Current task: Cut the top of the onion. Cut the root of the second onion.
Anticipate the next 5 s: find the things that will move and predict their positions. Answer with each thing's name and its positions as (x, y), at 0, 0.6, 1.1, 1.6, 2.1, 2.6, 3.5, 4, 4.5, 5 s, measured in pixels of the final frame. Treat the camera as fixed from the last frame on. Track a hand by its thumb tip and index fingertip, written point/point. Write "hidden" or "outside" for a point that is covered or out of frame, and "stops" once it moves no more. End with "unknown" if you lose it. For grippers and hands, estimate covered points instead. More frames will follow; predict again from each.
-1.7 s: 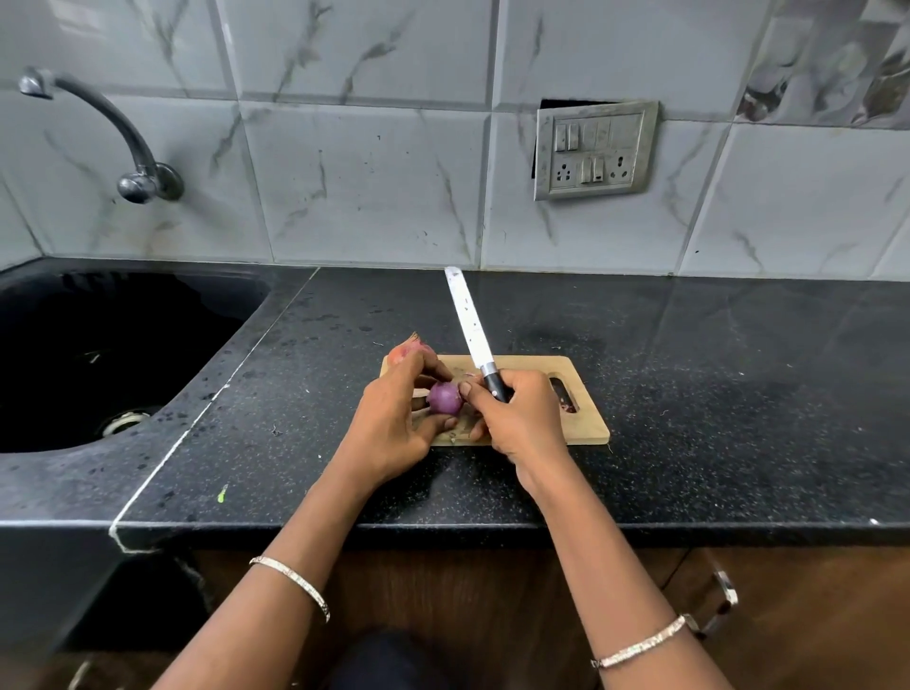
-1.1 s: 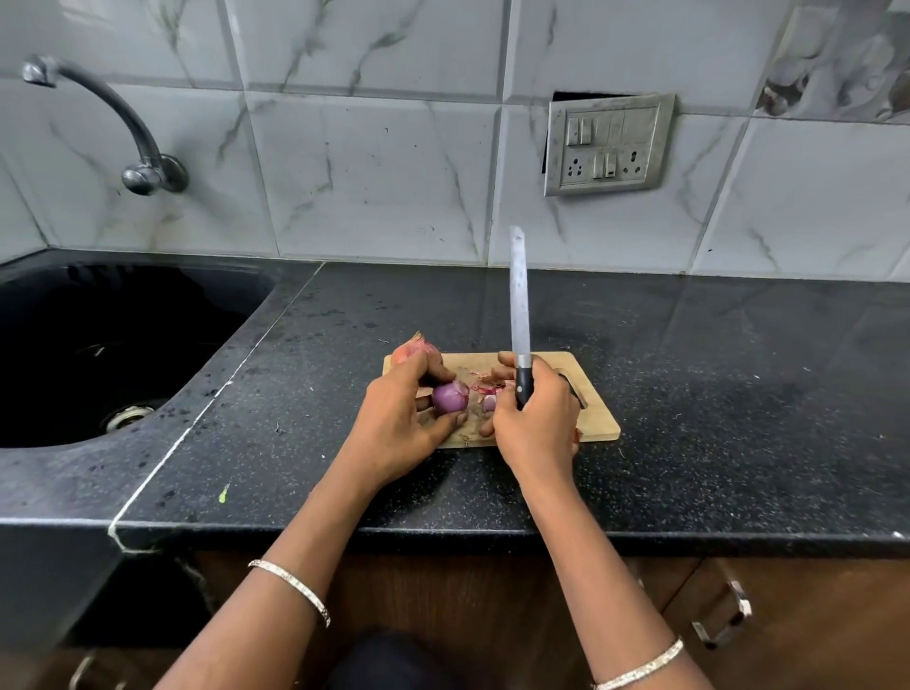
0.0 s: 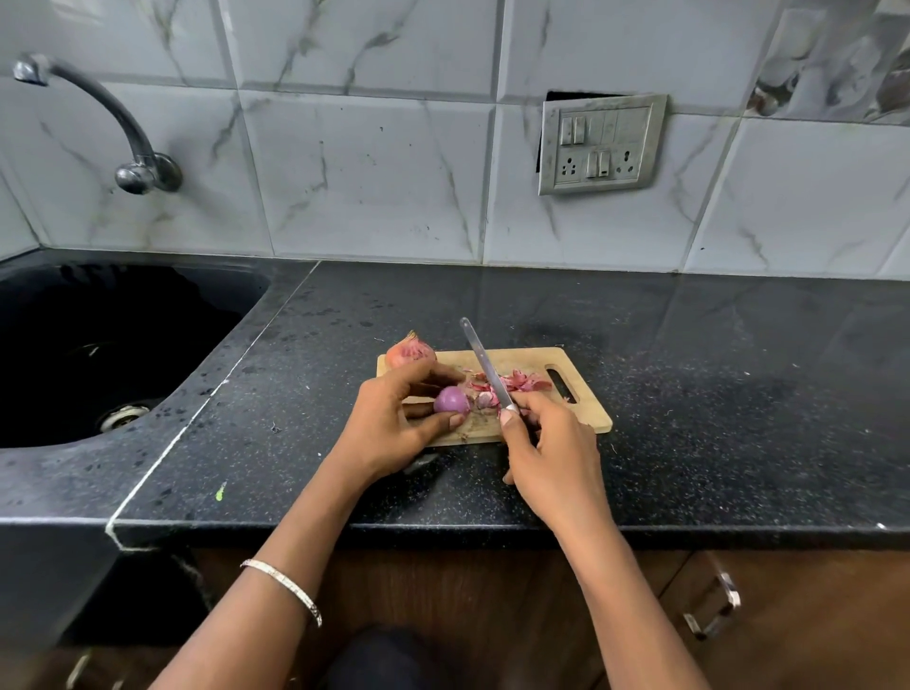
black-handled kitchen knife: (498, 387) (481, 414) (468, 396) (469, 399) (504, 356) (485, 351) (551, 316) (571, 380) (568, 314) (480, 322)
small peeled purple onion: (452, 401) (449, 402) (450, 408) (451, 407) (449, 409) (451, 401) (433, 389) (400, 402) stops
pile of pink onion peels: (512, 387) (512, 387) (512, 387) (512, 387) (512, 387) (512, 387) (512, 387) (512, 387) (512, 387) (545, 380)
cup-shaped piece of onion skin: hidden (573, 440) (573, 440) (573, 440) (573, 440) (573, 440) hidden hidden (552, 376) (619, 371)
left hand: (457, 417)/(458, 381) (459, 423)/(451, 394) (465, 428)/(446, 403) (464, 428)/(447, 404) (463, 425)/(448, 400) (456, 422)/(456, 384) (443, 408)/(431, 370) (415, 423)/(383, 388) (434, 374)/(389, 336) (439, 378)/(415, 338)
right hand: (506, 406)/(498, 407) (495, 442)/(490, 398) (481, 421)/(473, 395) (480, 439)/(488, 373) (489, 388)/(494, 404) (466, 387)/(477, 408) (543, 359)/(541, 365) (556, 434)/(575, 417) (544, 354)/(571, 353) (453, 337)/(446, 360)

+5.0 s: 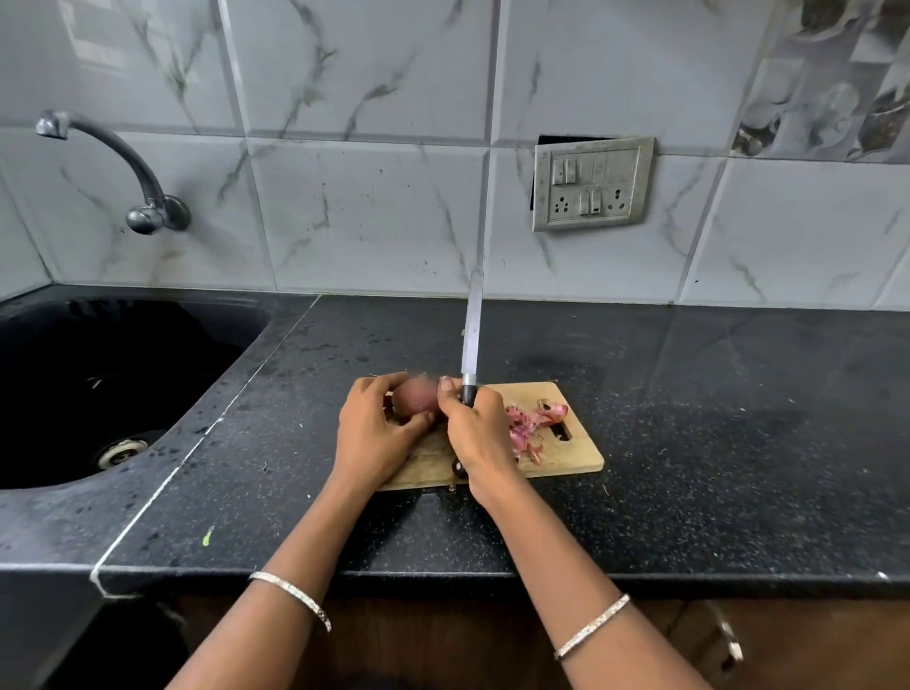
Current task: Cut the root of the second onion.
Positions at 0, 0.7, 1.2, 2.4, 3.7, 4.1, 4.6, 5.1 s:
black-handled kitchen knife: (471, 361) (583, 349) (564, 388) (538, 432) (539, 439) (526, 420) stops
larger unpeeled red onion: (417, 397) (476, 408) (497, 420) stops
pile of pink onion peels: (523, 431) hidden hidden (612, 434) stops
left hand: (431, 416)/(408, 376) (484, 427)/(477, 372) (505, 448)/(501, 396) (509, 433)/(498, 388) (510, 436)/(501, 392) (511, 436)/(501, 391) (509, 435)/(500, 389) (502, 394)/(499, 379)
right hand: (444, 377)/(438, 399) (545, 370)/(535, 373) (551, 418)/(548, 432) (552, 452)/(547, 413) (550, 453)/(545, 418) (541, 429)/(531, 420) (537, 436)/(533, 406) (540, 438)/(536, 402)

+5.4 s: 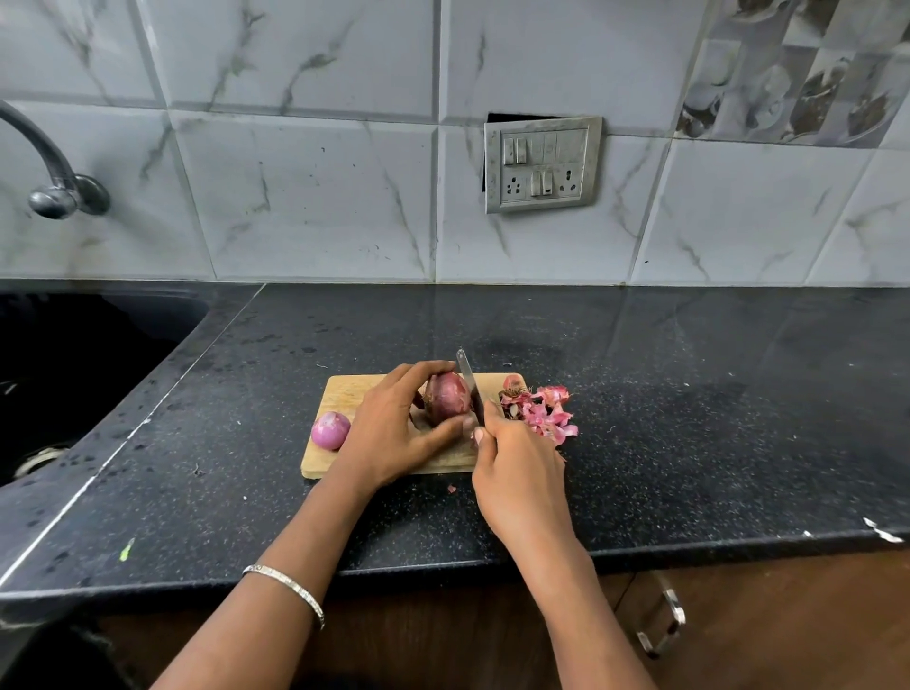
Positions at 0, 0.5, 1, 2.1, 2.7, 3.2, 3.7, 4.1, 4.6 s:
black-handled kitchen knife: (478, 407) (472, 402) (468, 399) (492, 360) (540, 360) (538, 362) (543, 364) (497, 380) (520, 391)
larger unpeeled red onion: (446, 396) (441, 393) (440, 397) (436, 399) (438, 398) (427, 381) (437, 402) (450, 406) (437, 410)
left hand: (471, 413)/(455, 365) (458, 408)/(440, 368) (449, 390)/(440, 375) (435, 392)/(442, 372) (439, 392)/(441, 368) (439, 386)/(421, 354) (452, 425)/(451, 367) (462, 432)/(448, 376) (458, 432)/(447, 380)
right hand: (487, 419)/(487, 385) (481, 417)/(486, 375) (476, 422)/(484, 376) (475, 396)/(473, 381) (515, 386)/(515, 376) (522, 388)/(516, 381) (521, 362)/(516, 372) (478, 382)/(475, 393) (510, 392)/(489, 399)

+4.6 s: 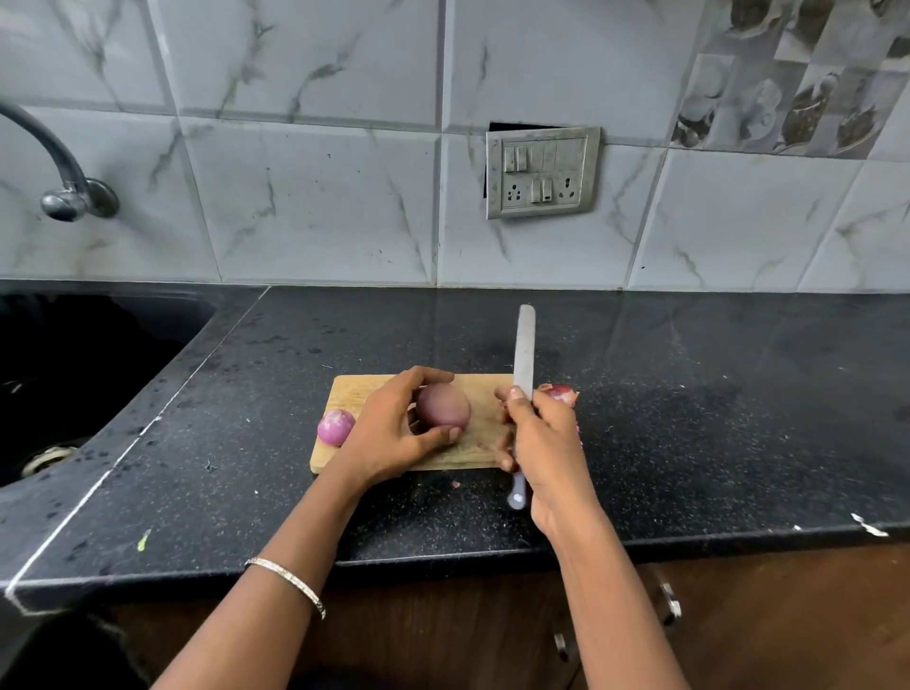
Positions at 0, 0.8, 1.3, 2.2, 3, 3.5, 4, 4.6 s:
black-handled kitchen knife: (522, 390) (475, 429) (474, 422) (471, 422) (466, 418) (465, 419) (475, 406) (469, 414)
left hand: (462, 429)/(451, 380) (459, 423)/(438, 379) (460, 426)/(442, 380) (454, 433)/(441, 381) (452, 434)/(440, 383) (455, 433)/(435, 385) (449, 424)/(432, 388) (463, 437)/(440, 386)
right hand: (513, 391)/(492, 398) (477, 436)/(476, 383) (476, 428)/(474, 379) (476, 426)/(469, 383) (468, 422)/(464, 378) (467, 427)/(461, 385) (475, 411)/(473, 366) (470, 420)/(464, 373)

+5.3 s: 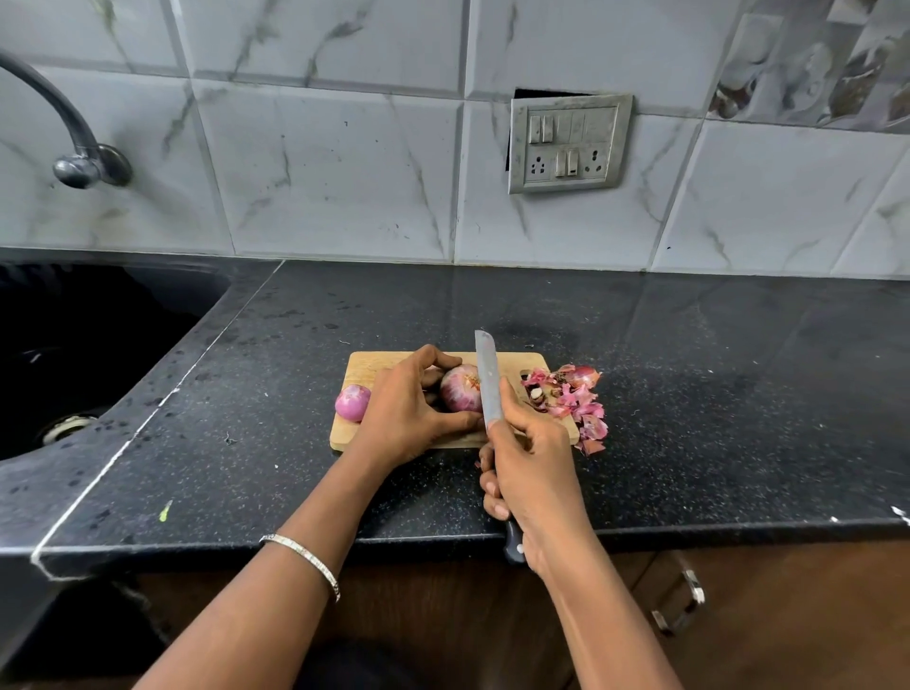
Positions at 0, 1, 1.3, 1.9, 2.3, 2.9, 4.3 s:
black-handled kitchen knife: (492, 415) (484, 388) (490, 384) (489, 392) (466, 388) (485, 393) (617, 382)
left hand: (481, 420)/(455, 370) (477, 420)/(452, 377) (474, 404)/(458, 369) (473, 417)/(448, 374) (455, 415)/(444, 378) (478, 419)/(448, 374) (491, 408)/(459, 370)
right hand: (493, 415)/(495, 368) (484, 400)/(489, 353) (491, 394)/(491, 349) (488, 404)/(490, 357) (470, 396)/(470, 353) (487, 401)/(485, 348) (614, 394)/(634, 366)

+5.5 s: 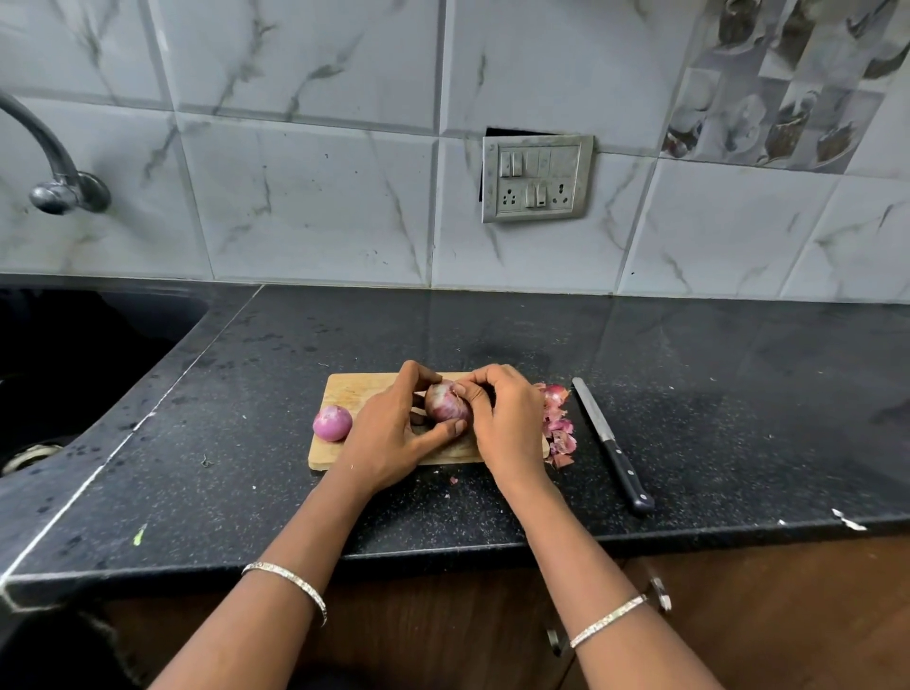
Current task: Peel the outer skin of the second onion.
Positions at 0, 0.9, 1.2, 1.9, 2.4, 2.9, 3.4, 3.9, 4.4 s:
larger unpeeled red onion: (448, 404) (456, 375) (466, 377) (466, 402) stops
left hand: (465, 420)/(437, 382) (465, 403)/(454, 344) (481, 398)/(455, 345) (475, 434)/(472, 376) (465, 435)/(477, 379) stops
right hand: (461, 382)/(464, 386) (463, 361)/(470, 353) (472, 361)/(467, 354) (483, 388)/(462, 379) (472, 395)/(466, 379) (473, 390)/(471, 376) (478, 394)/(470, 379) (474, 396)/(470, 379) (485, 406)/(473, 375)

